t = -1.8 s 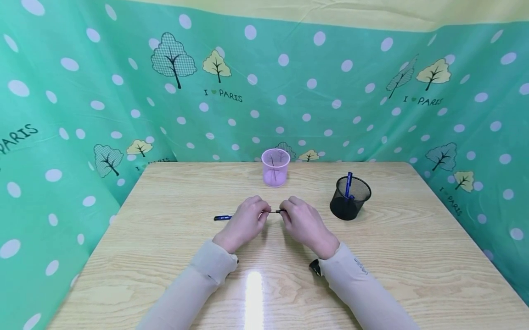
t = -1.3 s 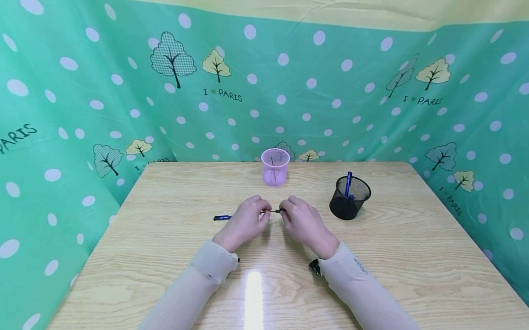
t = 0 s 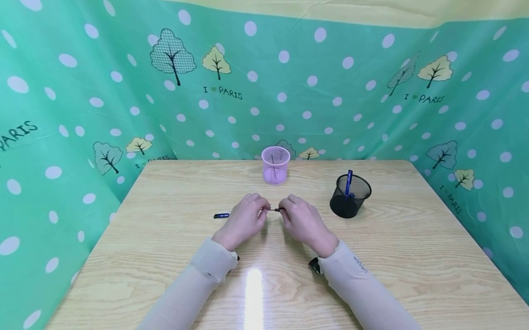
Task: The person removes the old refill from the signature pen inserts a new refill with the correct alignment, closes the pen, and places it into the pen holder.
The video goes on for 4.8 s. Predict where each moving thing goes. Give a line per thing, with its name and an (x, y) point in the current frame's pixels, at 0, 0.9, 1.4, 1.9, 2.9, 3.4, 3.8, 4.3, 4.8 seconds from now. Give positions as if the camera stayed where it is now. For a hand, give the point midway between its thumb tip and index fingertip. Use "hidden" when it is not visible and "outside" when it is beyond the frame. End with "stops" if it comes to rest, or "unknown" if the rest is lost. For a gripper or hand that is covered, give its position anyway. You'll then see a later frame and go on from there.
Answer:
blue pen barrel: (224, 215) (224, 215) (224, 215) (224, 215) (224, 215) (224, 215) (224, 215) (224, 215) (241, 215)
left hand: (264, 211) (262, 210) (264, 211) (265, 212) (263, 212) (252, 212) (238, 213) (226, 217) (227, 218)

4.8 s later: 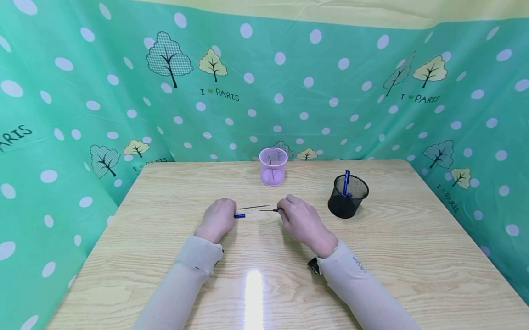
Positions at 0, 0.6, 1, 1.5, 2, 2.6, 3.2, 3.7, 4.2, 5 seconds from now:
blue pen barrel: (238, 216) (240, 217) (240, 218) (241, 214) (244, 211) (246, 209) (248, 210) (249, 210) (251, 211) (257, 211)
left hand: (225, 219) (227, 219) (228, 220) (231, 217) (234, 215) (237, 210) (240, 210) (240, 209) (243, 210) (250, 211)

